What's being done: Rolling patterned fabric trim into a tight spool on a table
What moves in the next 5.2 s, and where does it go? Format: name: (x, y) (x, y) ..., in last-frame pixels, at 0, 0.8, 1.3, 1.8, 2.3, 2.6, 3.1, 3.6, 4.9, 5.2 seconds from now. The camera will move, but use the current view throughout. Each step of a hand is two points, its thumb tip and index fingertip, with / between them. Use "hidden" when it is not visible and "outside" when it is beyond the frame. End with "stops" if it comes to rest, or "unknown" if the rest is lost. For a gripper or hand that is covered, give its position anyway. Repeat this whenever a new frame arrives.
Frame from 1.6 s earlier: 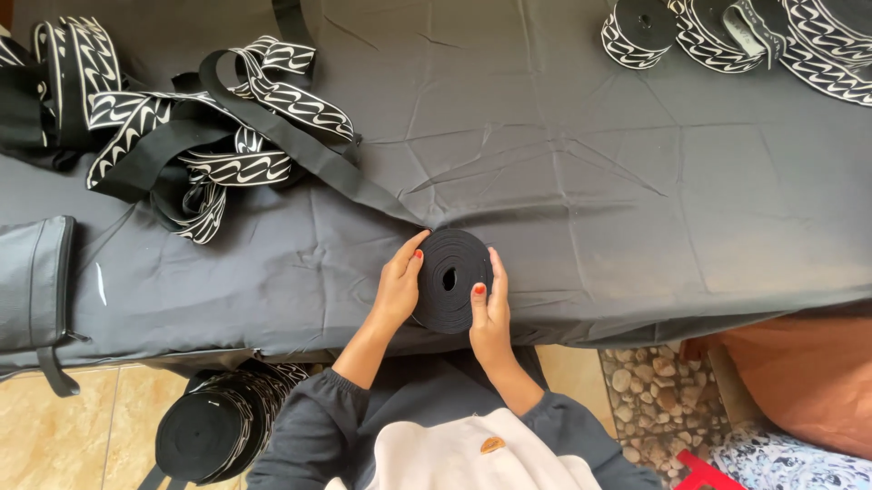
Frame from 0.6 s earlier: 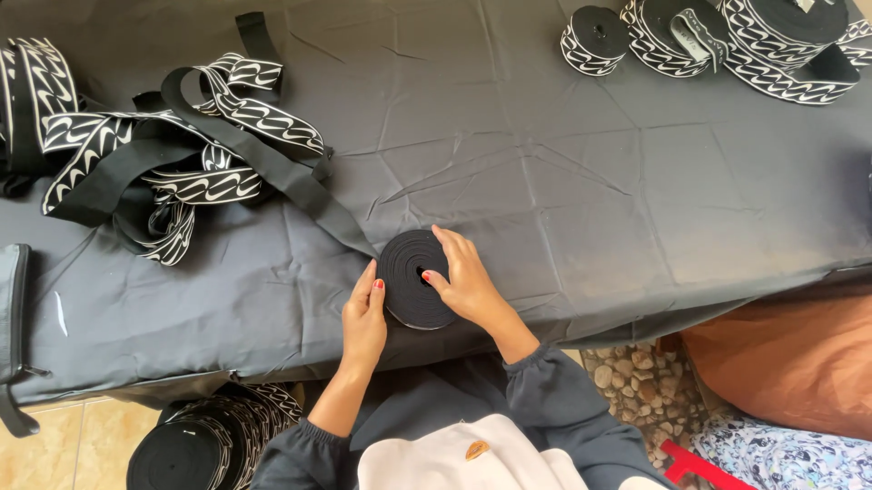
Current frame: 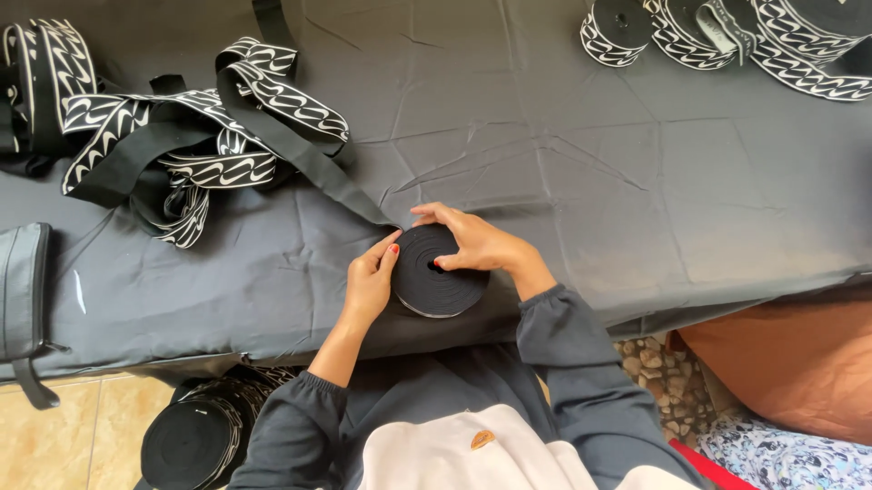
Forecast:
loose strip of black and white trim: (266, 129) (274, 137) (287, 143) (290, 145) (300, 153) (299, 152) (309, 159) (317, 165) (359, 124) (430, 73)
left hand: (394, 247)/(401, 230) (395, 261)/(399, 241) (409, 301)/(390, 273) (402, 283)/(384, 255) (397, 245)/(400, 228) (399, 241)/(393, 229) (402, 248)/(400, 229) (404, 253)/(392, 224) (401, 253)/(401, 228) (401, 255)/(400, 228)
right hand: (439, 266)/(416, 213) (454, 267)/(472, 238) (438, 257)/(438, 207) (440, 254)/(426, 200) (439, 257)/(423, 206) (439, 257)/(420, 205) (438, 261)/(446, 193) (439, 270)/(433, 206) (492, 108)/(475, 80) (560, 71)/(577, 75)

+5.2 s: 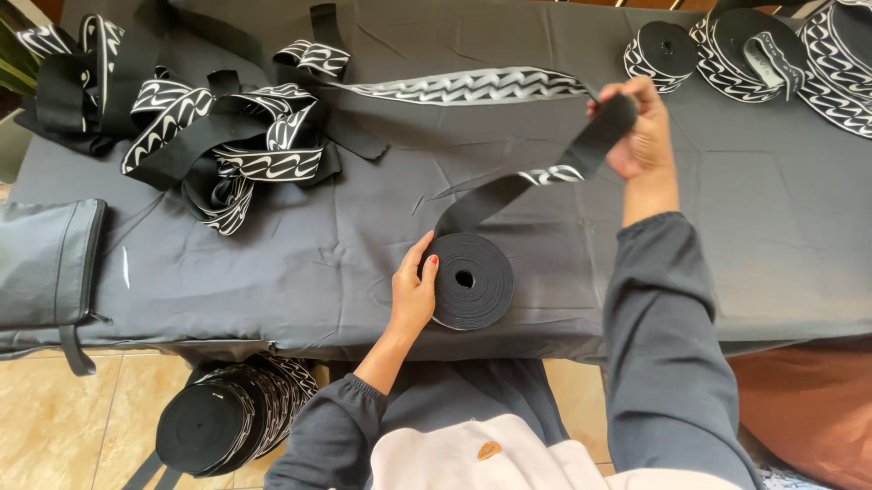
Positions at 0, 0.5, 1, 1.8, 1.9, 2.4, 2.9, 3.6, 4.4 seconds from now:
loose strip of black and white trim: (477, 87) (544, 143) (547, 143) (556, 144) (555, 144) (549, 142) (545, 157) (535, 158) (531, 172)
left hand: (431, 260)/(432, 234) (431, 260)/(436, 237) (431, 260)/(435, 236) (429, 264)/(443, 234) (429, 264)/(443, 234) (426, 265)/(437, 235) (422, 262)/(431, 236) (439, 327)/(399, 284) (467, 324)/(481, 264)
right hand: (606, 95)/(623, 100) (650, 184)/(647, 170) (525, 250)/(508, 208) (500, 250)/(483, 222) (497, 245)/(485, 235) (520, 277)/(515, 270) (488, 332)/(513, 294) (502, 282)/(505, 261) (506, 305)/(509, 284)

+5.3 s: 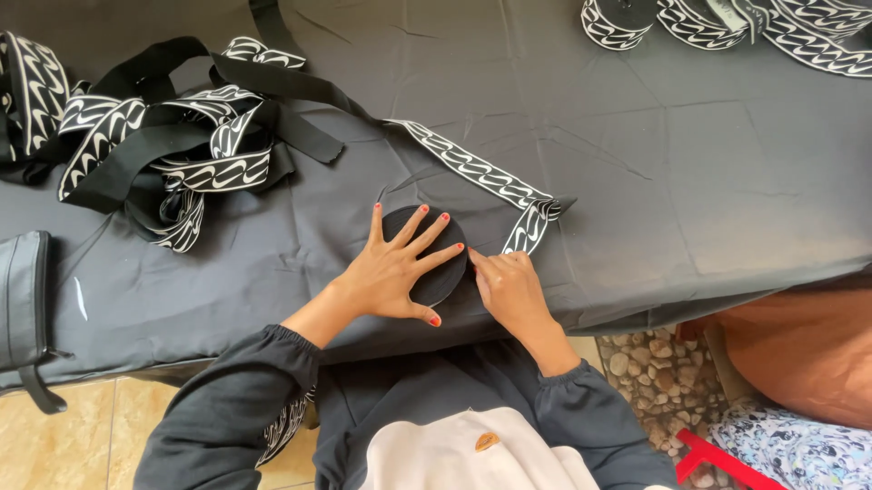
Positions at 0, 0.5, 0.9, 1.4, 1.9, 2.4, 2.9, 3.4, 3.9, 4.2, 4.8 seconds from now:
loose strip of black and white trim: (463, 163) (441, 191) (426, 182) (365, 125) (517, 84) (494, 82) (489, 75) (529, 132) (532, 132) (538, 132) (540, 136)
left hand: (440, 327)/(462, 244) (452, 282)/(442, 220) (454, 282)/(455, 274) (458, 278)/(464, 264) (455, 275)/(449, 276) stops
right hand: (478, 269)/(470, 255) (467, 285)/(464, 269) (478, 248)/(475, 245) (400, 154)/(404, 143) (668, 129)/(700, 117) (492, 139)/(494, 130) (508, 106)/(526, 93) (540, 256)/(540, 202) (620, 259)/(608, 235) (591, 176)/(600, 158) (514, 309)/(505, 298)

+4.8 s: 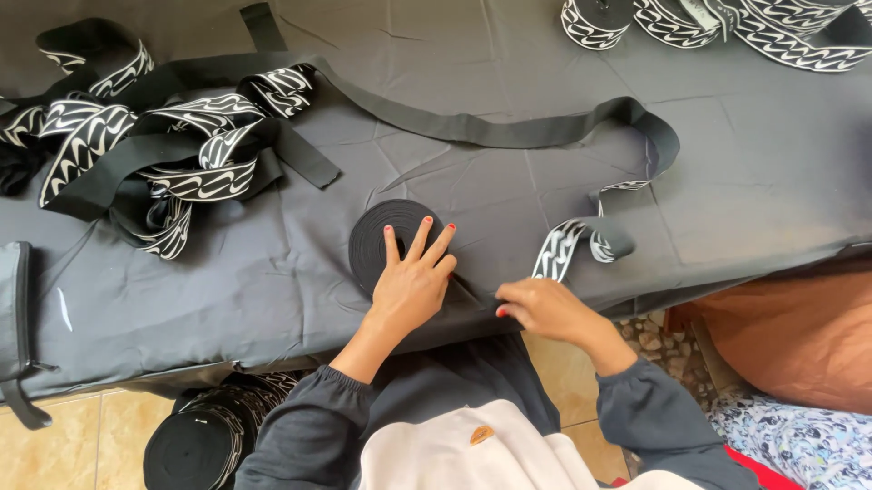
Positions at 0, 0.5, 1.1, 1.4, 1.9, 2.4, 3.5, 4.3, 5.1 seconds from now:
large roll of black patterned trim: (398, 249) (396, 248) (374, 241) (379, 243) (392, 267) (387, 260) (381, 252) stops
loose strip of black and white trim: (525, 133) (533, 134) (521, 132) (523, 132) (513, 135) (519, 133) (503, 133) stops
left hand: (444, 275)/(445, 271) (428, 288)/(451, 254) (415, 262)/(422, 220) (417, 255)/(417, 213) (425, 322)/(443, 242) (423, 292)/(425, 236) (421, 287)/(430, 235) (428, 278)/(429, 276) (430, 277)/(427, 277)
right hand: (505, 305)/(496, 295) (476, 328)/(462, 310) (453, 304)/(442, 301) (450, 303)/(439, 301) (458, 296)/(447, 292) (457, 286)/(446, 280) (439, 290)/(432, 272) (517, 335)/(522, 271) (632, 264)/(620, 222)

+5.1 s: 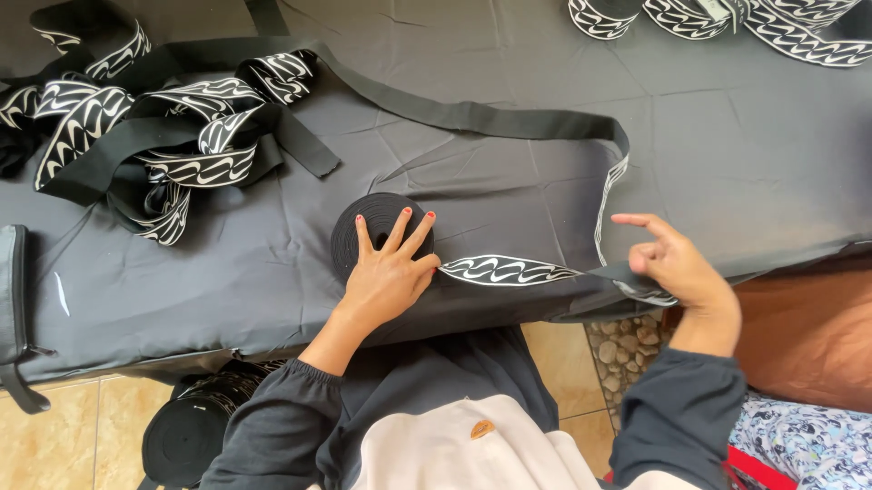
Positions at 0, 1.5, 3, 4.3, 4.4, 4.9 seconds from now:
large roll of black patterned trim: (383, 242) (384, 244) (366, 252) (399, 128) (427, 118) (488, 149)
loose strip of black and white trim: (511, 122) (532, 127) (496, 124) (448, 274) (405, 229) (253, 136)
left hand: (431, 269)/(428, 269) (430, 272)/(424, 272) (412, 289)/(419, 286) (430, 244)/(431, 225) (381, 233)/(397, 204) (98, 106)/(131, 46)
right hand: (634, 259)/(623, 217) (759, 92)/(780, 72) (408, 235)/(396, 226) (426, 112)/(431, 91) (462, 99)/(458, 80) (578, 160)/(535, 117)

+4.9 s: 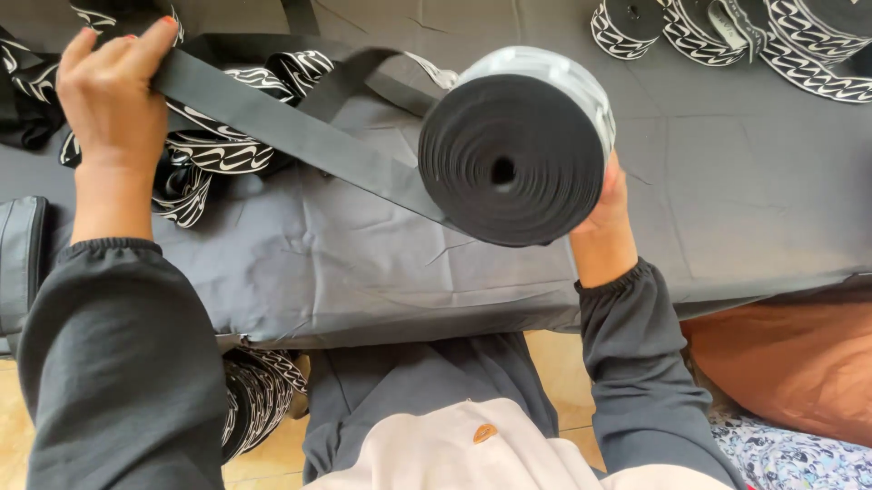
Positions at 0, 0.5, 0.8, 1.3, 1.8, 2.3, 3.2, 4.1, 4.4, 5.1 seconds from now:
large roll of black patterned trim: (515, 152) (450, 251) (456, 249) (459, 249) (457, 249) (454, 250) (457, 248) stops
loose strip of black and white trim: (279, 125) (302, 157) (287, 187) (323, 130) (323, 130) (322, 129) (313, 149) (309, 159) (310, 154) (351, 158)
left hand: (135, 83)/(174, 28) (199, 140)/(215, 121) (218, 171)/(218, 172) (283, 202)/(277, 138) (401, 192)/(408, 196) (375, 214)/(381, 218) (388, 264)/(406, 236) (424, 285)/(394, 243) (418, 285)/(394, 243) (417, 292)/(412, 275)
right hand: (604, 169)/(563, 125) (480, 299)/(452, 267) (489, 292)/(459, 271) (486, 271)/(457, 267) (453, 310)/(429, 274) (448, 302)/(426, 274) (434, 283)/(447, 209) (475, 313)/(454, 235) (484, 310)/(461, 251) (428, 285)/(465, 257)

